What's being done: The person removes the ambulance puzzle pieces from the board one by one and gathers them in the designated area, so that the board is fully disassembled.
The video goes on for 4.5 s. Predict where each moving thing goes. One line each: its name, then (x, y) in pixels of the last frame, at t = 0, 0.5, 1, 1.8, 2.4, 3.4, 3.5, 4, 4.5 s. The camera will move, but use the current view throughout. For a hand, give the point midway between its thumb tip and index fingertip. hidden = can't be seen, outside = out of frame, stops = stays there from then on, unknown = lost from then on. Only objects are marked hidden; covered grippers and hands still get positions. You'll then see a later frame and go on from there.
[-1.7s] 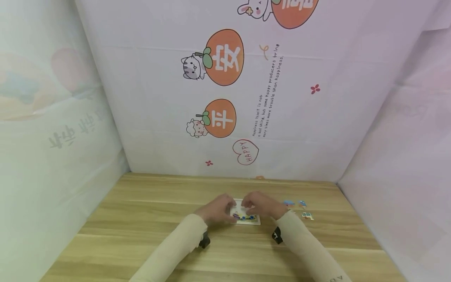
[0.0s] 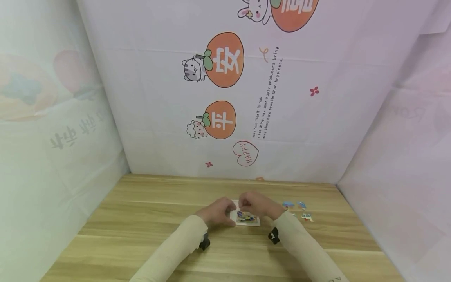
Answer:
blue and yellow puzzle piece: (241, 215) (276, 218) (284, 229) stops
yellow, blue and white puzzle piece: (246, 219) (246, 219) (246, 219) (246, 219) (246, 219) (245, 220) (245, 219) (246, 217) (271, 218)
right hand: (245, 209) (279, 212) (288, 222) (279, 216) (255, 214) (253, 219) (253, 218) (253, 213) (278, 215)

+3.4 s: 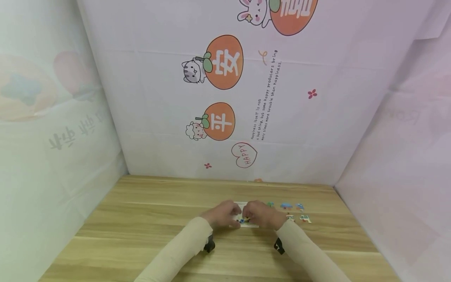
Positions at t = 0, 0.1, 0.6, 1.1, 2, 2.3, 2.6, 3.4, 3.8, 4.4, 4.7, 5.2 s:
yellow, blue and white puzzle piece: (244, 221) (244, 220) (245, 218) (270, 219) (295, 231) stops
yellow corner puzzle piece with wheel: (251, 221) (251, 221) (251, 221) (251, 221) (251, 221) (251, 221) (251, 221) (251, 221) (251, 221) (252, 220) (254, 219) (282, 224)
right hand: (252, 220) (252, 220) (252, 214) (277, 216) (302, 229) (302, 228) (296, 223) (263, 217) (256, 218) (257, 215) (259, 213) (286, 218)

